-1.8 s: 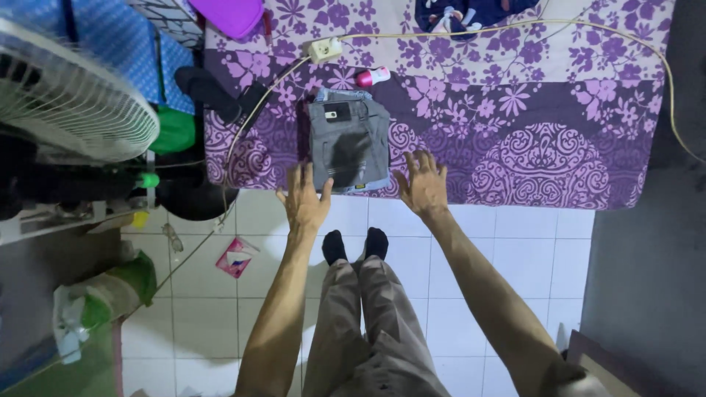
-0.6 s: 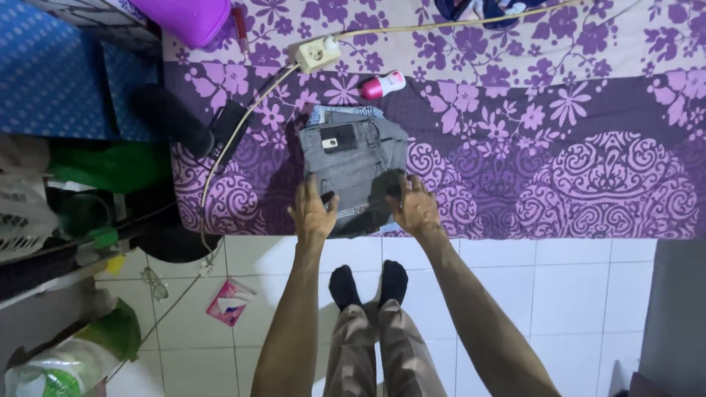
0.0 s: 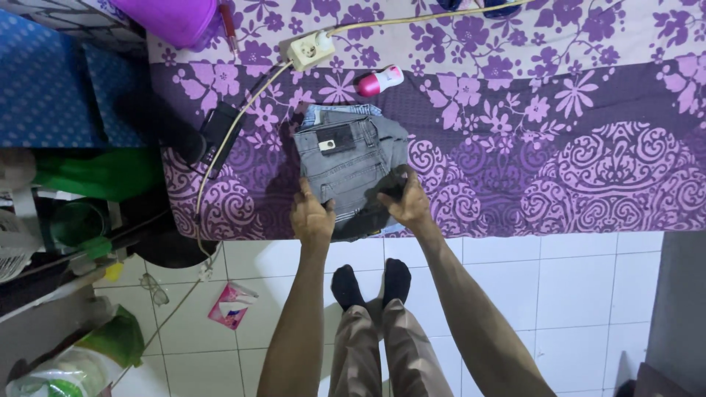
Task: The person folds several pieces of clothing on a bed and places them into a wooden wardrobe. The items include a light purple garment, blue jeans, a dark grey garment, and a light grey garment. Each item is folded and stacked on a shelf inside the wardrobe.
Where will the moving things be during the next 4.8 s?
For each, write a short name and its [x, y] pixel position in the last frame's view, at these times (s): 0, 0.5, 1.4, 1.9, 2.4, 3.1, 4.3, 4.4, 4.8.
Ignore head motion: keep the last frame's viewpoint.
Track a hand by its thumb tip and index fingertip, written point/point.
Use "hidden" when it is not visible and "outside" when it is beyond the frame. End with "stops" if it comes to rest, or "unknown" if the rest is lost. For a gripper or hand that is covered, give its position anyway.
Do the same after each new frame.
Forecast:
folded light grey jeans: [353, 178] [358, 192] [376, 227] [433, 242] [512, 282] outside outside outside outside
left hand: [331, 203]/[301, 180] [340, 211]/[314, 195] [357, 243]/[332, 225] [407, 268]/[373, 229] [479, 292]/[445, 245] [592, 387]/[547, 300] outside outside outside
right hand: [379, 194]/[401, 167] [370, 207]/[387, 204] [404, 235]/[422, 213] [461, 249]/[478, 223] [560, 292]/[586, 251] outside outside outside outside

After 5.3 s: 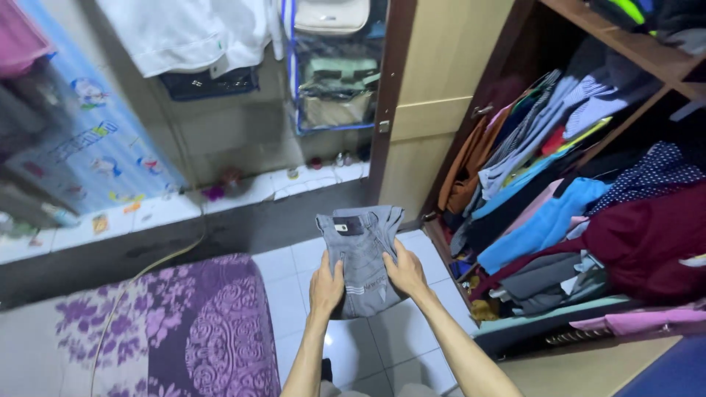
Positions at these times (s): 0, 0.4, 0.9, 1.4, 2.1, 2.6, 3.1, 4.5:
folded light grey jeans: [362, 261] [368, 237] [393, 220] [434, 190] [479, 151] [497, 97] [527, 36] outside
left hand: [340, 261]/[328, 250] [350, 229]/[342, 219] [378, 207]/[372, 197] [414, 174]/[412, 167] [459, 135]/[461, 128] [475, 78]/[484, 70] [499, 27]/[513, 14] outside
right hand: [385, 254]/[392, 239] [389, 235]/[401, 224] [416, 223]/[432, 219] [456, 193]/[474, 192] [502, 158]/[523, 156] [512, 113]/[543, 100] [522, 68]/[574, 46] outside

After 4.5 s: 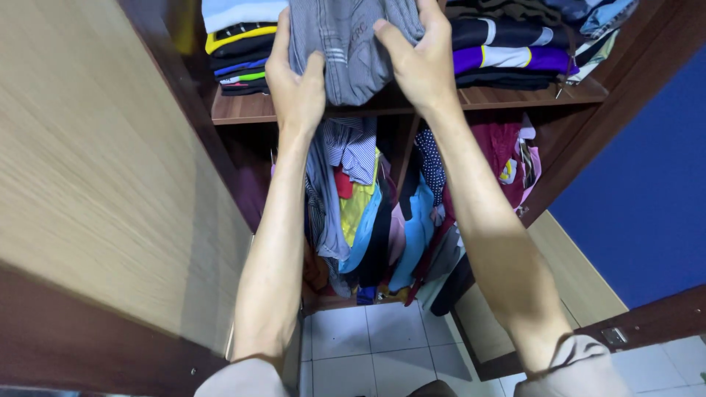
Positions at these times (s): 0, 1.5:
folded light grey jeans: [353, 44] outside
right hand: [380, 19]/[386, 1] [400, 2]/outside

